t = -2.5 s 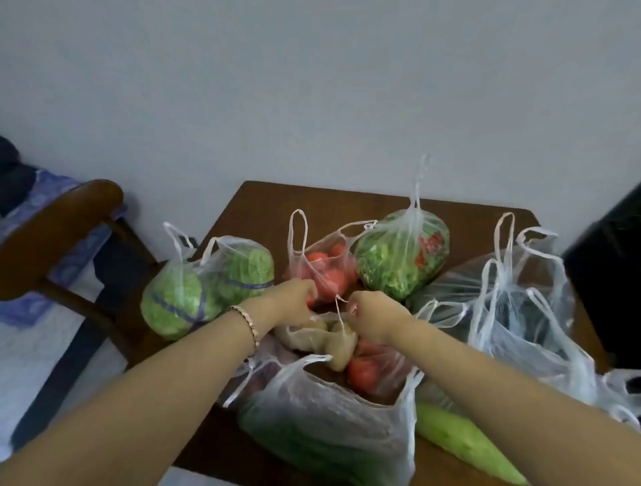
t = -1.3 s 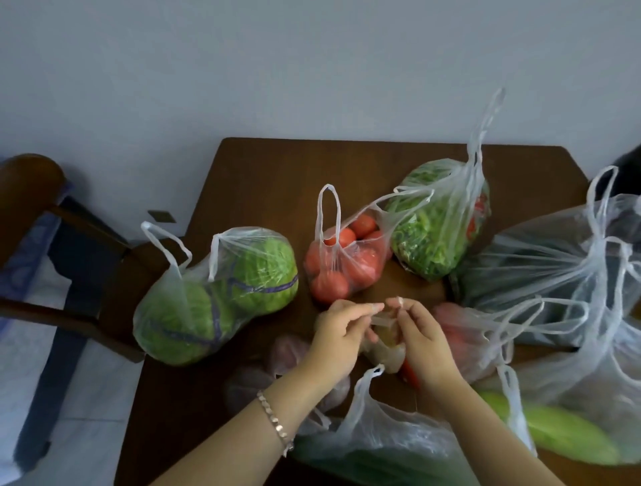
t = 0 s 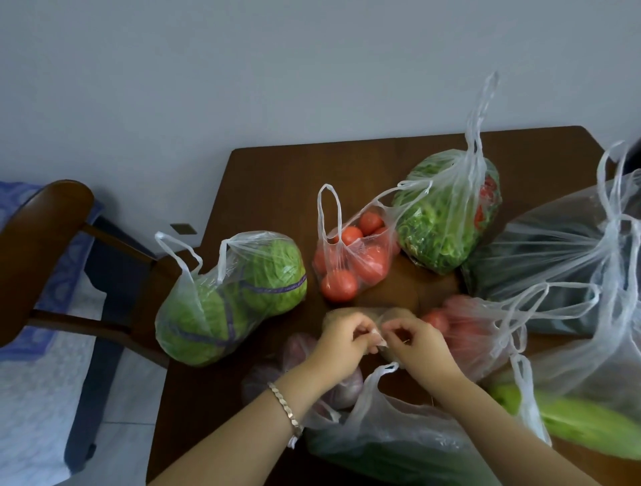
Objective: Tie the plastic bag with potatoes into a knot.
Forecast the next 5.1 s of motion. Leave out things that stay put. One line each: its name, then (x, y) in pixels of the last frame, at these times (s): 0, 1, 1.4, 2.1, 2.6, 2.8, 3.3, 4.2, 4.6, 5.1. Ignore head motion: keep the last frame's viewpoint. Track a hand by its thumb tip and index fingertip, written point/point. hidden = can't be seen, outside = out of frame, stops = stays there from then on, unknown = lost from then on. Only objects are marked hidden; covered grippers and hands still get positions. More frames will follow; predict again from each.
left hand: (376, 335)/(376, 337) (371, 319)/(370, 318) (322, 308)/(316, 313) (371, 303)/(385, 320) (353, 300)/(369, 307) (369, 301)/(382, 306) (380, 321)/(382, 311) (371, 323)/(367, 327) (368, 329)/(363, 330) (366, 330)/(364, 330)
right hand: (382, 334)/(377, 332) (384, 321)/(378, 322) (401, 336)/(398, 351) (399, 295)/(390, 299) (382, 315)/(375, 324) (369, 321)/(363, 329) (380, 323)/(373, 327) (373, 332)/(365, 320) (370, 328)/(368, 327) (377, 336)/(383, 333)

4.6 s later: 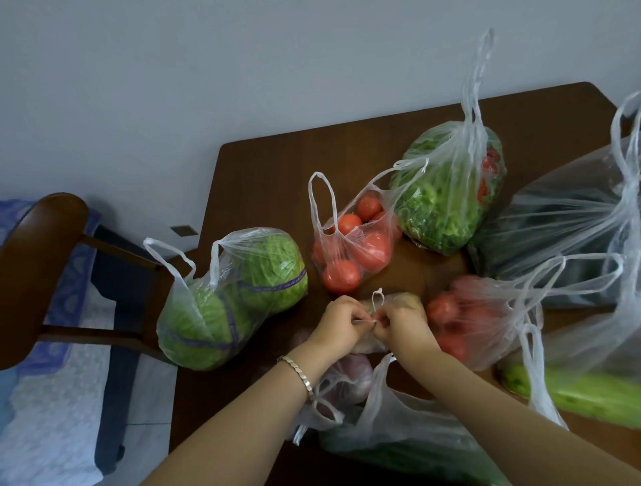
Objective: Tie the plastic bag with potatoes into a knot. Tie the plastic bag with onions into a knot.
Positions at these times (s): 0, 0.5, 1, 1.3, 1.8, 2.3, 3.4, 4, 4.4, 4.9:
plastic bag of red onions: (329, 381) (329, 381) (329, 381) (329, 381) (329, 381) (329, 381) (309, 400) (314, 402) (310, 398) (310, 386)
left hand: (374, 320)/(369, 321) (372, 321)/(369, 321) (372, 319)/(373, 314) (372, 319)/(372, 318) (353, 310)/(364, 315) (292, 336)/(320, 318) (312, 336)/(324, 332) (322, 352)/(314, 363) (298, 347)/(297, 354) (262, 343)/(271, 340)
right hand: (375, 319)/(374, 318) (383, 327)/(389, 324) (381, 331)/(378, 322) (383, 336)/(389, 330) (393, 353)/(396, 349) (329, 363)/(333, 352) (328, 333)/(310, 340) (336, 328)/(332, 355) (315, 365)/(300, 348) (331, 348)/(330, 374)

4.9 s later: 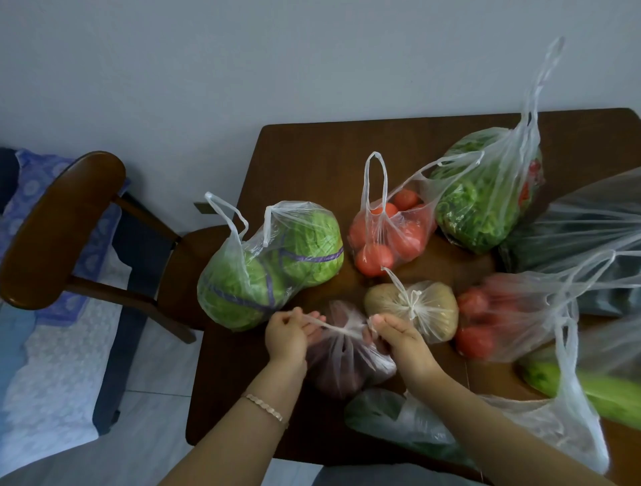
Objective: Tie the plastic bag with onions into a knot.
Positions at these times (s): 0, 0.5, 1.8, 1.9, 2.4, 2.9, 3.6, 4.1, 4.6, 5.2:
left hand: (297, 310)/(305, 309) (325, 319)/(319, 327) (345, 293)/(352, 297) (351, 287)/(357, 292) (349, 329)/(345, 325) (343, 336)/(340, 336) (341, 340)/(337, 340) (337, 339)/(337, 340) (337, 340)/(338, 343) (333, 331)/(329, 337)
right hand: (370, 318)/(370, 340) (376, 303)/(376, 321) (340, 335)/(338, 352) (340, 342)/(345, 356) (346, 335)/(342, 336) (344, 339)/(347, 321) (338, 338)/(338, 330) (342, 349)/(346, 342) (353, 364)/(348, 352) (362, 382)/(363, 372)

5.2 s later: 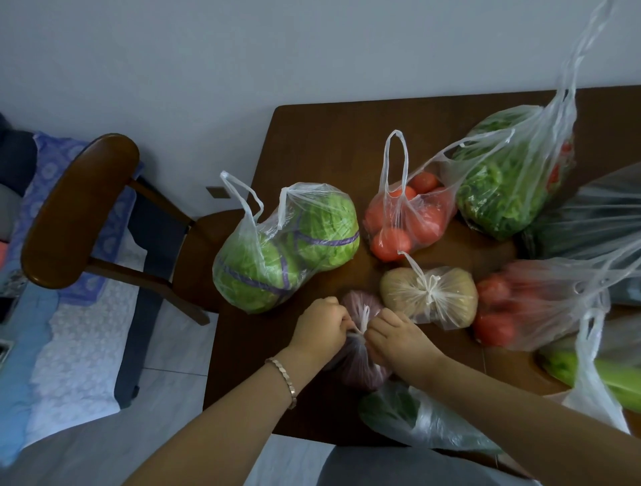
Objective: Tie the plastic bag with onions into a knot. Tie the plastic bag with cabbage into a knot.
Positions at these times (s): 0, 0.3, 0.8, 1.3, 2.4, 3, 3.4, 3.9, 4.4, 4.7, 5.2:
plastic bag of two cabbages: (285, 248) (285, 248) (285, 248) (267, 247) (279, 261) (283, 258) (282, 263) (279, 258) (280, 261) (278, 256) (287, 253)
left hand: (348, 314)/(344, 320) (349, 315)/(347, 318) (269, 238)/(235, 220) (223, 183)/(237, 193) (272, 199)/(263, 191) (290, 216)/(286, 215) (277, 215)/(271, 225) (271, 198)/(270, 205) (281, 209)/(284, 216) (262, 189)/(260, 198) (255, 188)/(262, 195)
right hand: (377, 366)/(379, 356) (372, 363)/(379, 351) (328, 224)/(321, 220) (300, 183)/(293, 171) (305, 170)/(286, 190) (287, 202)/(279, 220) (290, 206)/(286, 213) (280, 231)/(284, 239) (283, 217)/(284, 217) (277, 212)/(293, 227) (293, 234)/(296, 241)

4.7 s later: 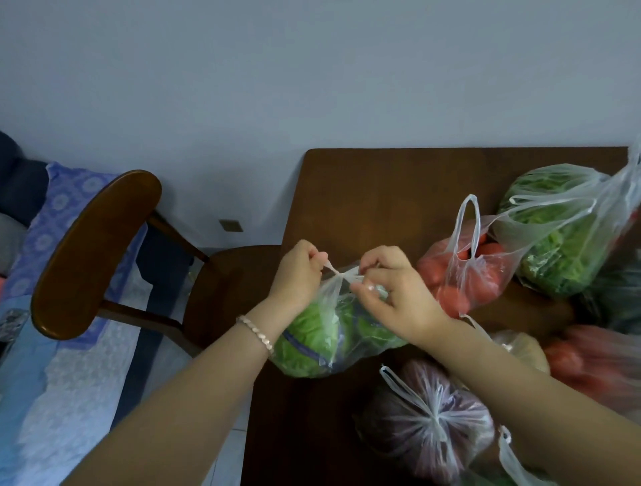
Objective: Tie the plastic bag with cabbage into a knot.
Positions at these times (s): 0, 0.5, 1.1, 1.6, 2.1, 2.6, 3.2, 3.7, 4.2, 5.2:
left hand: (321, 246)/(321, 258) (309, 242)/(316, 250) (325, 261)/(325, 265) (337, 243)/(350, 248) (348, 272)/(354, 276) (335, 278)/(338, 271) (357, 289)/(362, 291) (349, 284)/(354, 285) (347, 285)/(351, 284) (344, 288)/(349, 289)
right hand: (352, 280)/(368, 296) (369, 304)/(373, 313) (363, 275)/(351, 266) (334, 278)/(341, 300) (353, 266)/(348, 288) (358, 267)/(352, 275) (357, 269)/(351, 273) (348, 288)/(358, 271) (351, 285)/(349, 282) (360, 305)/(361, 299)

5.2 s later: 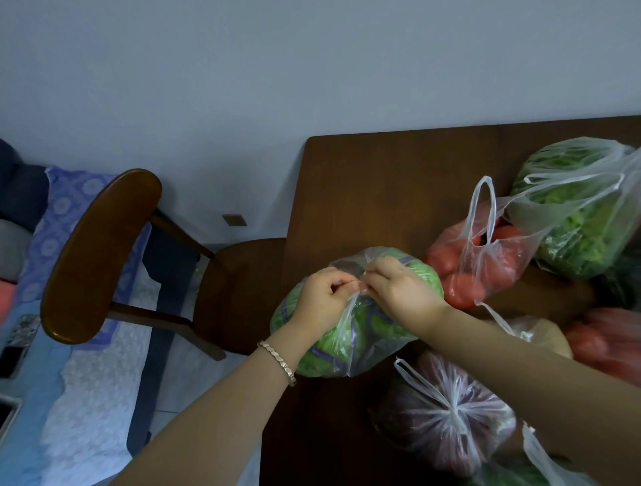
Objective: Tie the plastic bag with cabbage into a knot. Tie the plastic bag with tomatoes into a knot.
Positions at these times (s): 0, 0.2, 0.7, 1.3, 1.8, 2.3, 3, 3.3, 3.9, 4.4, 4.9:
plastic bag of bright red tomatoes: (475, 261) (475, 261) (475, 261) (536, 250) (543, 262) (562, 284) (537, 278) (532, 276) (525, 283) (525, 281) (499, 279)
left hand: (354, 282)/(360, 282) (347, 279)/(352, 281) (366, 253)/(372, 245) (530, 198)/(521, 219) (478, 186)/(497, 207) (546, 240)/(542, 256) (540, 223)/(553, 208) (542, 227)/(523, 215) (524, 253)/(532, 253) (515, 241)/(525, 243) (442, 232)/(439, 240)
right hand: (372, 298)/(373, 292) (379, 316)/(381, 309) (418, 284)/(410, 280) (582, 197)/(611, 180) (580, 213)/(592, 242) (612, 230)/(619, 258) (534, 214)/(524, 204) (532, 224)/(536, 217) (522, 242)/(529, 245) (533, 251)/(539, 241) (537, 279)/(560, 304)

